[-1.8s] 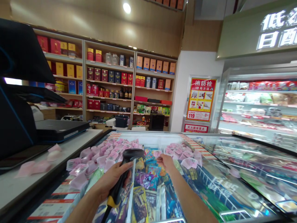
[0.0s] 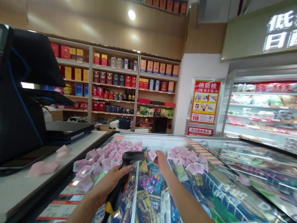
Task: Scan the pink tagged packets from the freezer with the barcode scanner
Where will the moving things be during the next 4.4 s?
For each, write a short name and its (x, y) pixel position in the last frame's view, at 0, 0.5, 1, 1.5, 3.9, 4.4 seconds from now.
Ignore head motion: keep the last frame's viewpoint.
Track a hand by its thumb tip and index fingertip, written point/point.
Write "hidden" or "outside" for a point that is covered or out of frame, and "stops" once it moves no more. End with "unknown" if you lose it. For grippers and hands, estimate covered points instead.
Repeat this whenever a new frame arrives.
black and yellow barcode scanner: (121, 180) (131, 179) (124, 180) (113, 179) (161, 167) (165, 170)
pink tagged packet: (152, 155) (159, 156) hidden hidden (171, 159) (171, 159)
left hand: (133, 164)/(130, 177) (140, 168)/(137, 181) (135, 166)/(132, 177) (124, 168)/(122, 179) (169, 171)/(163, 157) (127, 165)/(134, 163)
right hand: (156, 153)/(154, 153) (163, 154)/(160, 157) (156, 157)/(156, 151) (172, 159)/(170, 160) (163, 156)/(157, 159) (162, 159)/(160, 165)

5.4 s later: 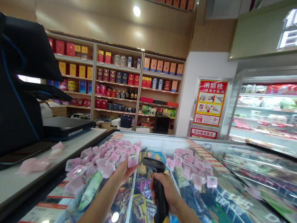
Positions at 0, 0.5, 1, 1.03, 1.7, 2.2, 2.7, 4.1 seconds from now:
black and yellow barcode scanner: (159, 185) (189, 168) (189, 168) (187, 167) (176, 175) (171, 180) (184, 172) (170, 184)
pink tagged packet: (133, 160) (150, 161) (162, 161) (162, 161) (162, 161) (162, 161) (162, 161) hidden
pink tagged packet: hidden hidden hidden hidden hidden (140, 157) (151, 159) hidden
left hand: (131, 156)/(133, 157) (148, 159)/(150, 162) (147, 155)/(145, 152) (143, 154)/(141, 151) (131, 153)/(129, 150) (138, 162)/(139, 156) (151, 165)/(149, 157) (126, 163)/(130, 163)
right hand: (156, 173)/(152, 183) (185, 158)/(184, 162) (186, 157)/(184, 160) (184, 157)/(183, 160) (174, 161)/(168, 164) (168, 165)/(162, 167) (181, 159)/(178, 163) (165, 169)/(160, 172)

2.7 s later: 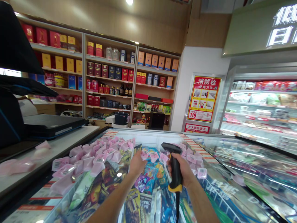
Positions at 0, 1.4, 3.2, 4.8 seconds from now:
black and yellow barcode scanner: (175, 165) (161, 178) (181, 166) (158, 181)
left hand: (144, 160)/(142, 153) (119, 160)/(122, 160) (135, 159)/(135, 152) (124, 154)/(126, 155)
right hand: (172, 153)/(169, 157) (157, 164)/(152, 167) (175, 156)/(176, 161) (154, 168)/(147, 170)

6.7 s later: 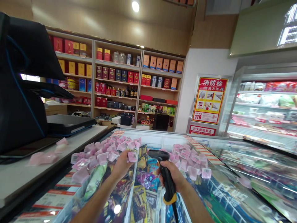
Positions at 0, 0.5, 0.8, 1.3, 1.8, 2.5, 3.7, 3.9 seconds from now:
black and yellow barcode scanner: (166, 173) (168, 174) (181, 165) (179, 166) (168, 174) (168, 175) (168, 166) (140, 160)
pink tagged packet: (132, 157) (139, 155) (148, 157) (159, 160) hidden hidden hidden hidden
pink tagged packet: hidden (117, 155) (117, 155) (117, 155) (121, 155) (138, 153) (157, 156) (157, 156)
left hand: (131, 161)/(132, 153) (138, 159)/(139, 154) (149, 156)/(147, 154) (151, 161)/(152, 150) (119, 158)/(119, 152) (137, 158)/(137, 154) (150, 160)/(152, 156) (138, 154)/(146, 160)
right hand: (162, 161)/(157, 166) (164, 161)/(159, 165) (177, 155)/(175, 158) (175, 155)/(173, 159) (164, 161)/(161, 166) (164, 161)/(158, 164) (164, 155)/(162, 159) (136, 152)/(135, 154)

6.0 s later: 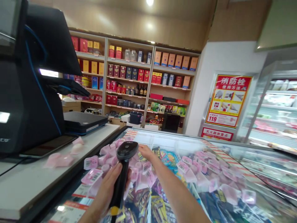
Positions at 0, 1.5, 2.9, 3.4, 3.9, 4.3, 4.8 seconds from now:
black and yellow barcode scanner: (122, 175) (152, 200) (133, 188) (164, 201) (165, 201) (172, 208) (133, 200)
pink tagged packet: hidden hidden (148, 169) (164, 166) (179, 163) (180, 163) hidden
left hand: (124, 165)/(129, 163) (161, 185)/(162, 191) (142, 177)/(144, 173) (173, 191)/(170, 205) (173, 192)/(172, 203) (182, 198)/(178, 209) (145, 187)/(143, 195)
right hand: (141, 146)/(136, 146) (185, 167)/(182, 159) (152, 169)/(149, 164) unknown

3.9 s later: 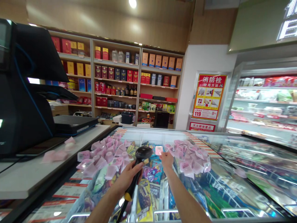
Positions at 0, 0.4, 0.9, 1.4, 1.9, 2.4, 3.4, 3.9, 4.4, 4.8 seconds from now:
black and yellow barcode scanner: (137, 170) (139, 170) (114, 170) (101, 177) (117, 176) (123, 175) (113, 170) (90, 178) (96, 180) (117, 178)
pink tagged packet: hidden hidden (125, 165) (125, 166) (151, 151) (159, 150) (165, 149) stops
pink tagged packet: hidden hidden hidden hidden hidden hidden hidden hidden (135, 155) (149, 149)
left hand: (143, 163)/(143, 171) (145, 163)/(144, 171) (123, 161)/(122, 168) (111, 167)/(110, 173) (126, 166)/(124, 178) (132, 167)/(130, 176) (120, 161)/(120, 169) (100, 167)/(101, 168) (104, 168)/(105, 177) (125, 168)/(124, 179)
right hand: (163, 152)/(160, 154) (162, 153)/(161, 154) (172, 150)/(171, 152) (125, 173)/(125, 164) (153, 156)/(154, 151) (159, 154)/(160, 150) (167, 154)/(166, 149) (133, 155)/(131, 149) (137, 155)/(136, 149) (153, 147)/(152, 149)

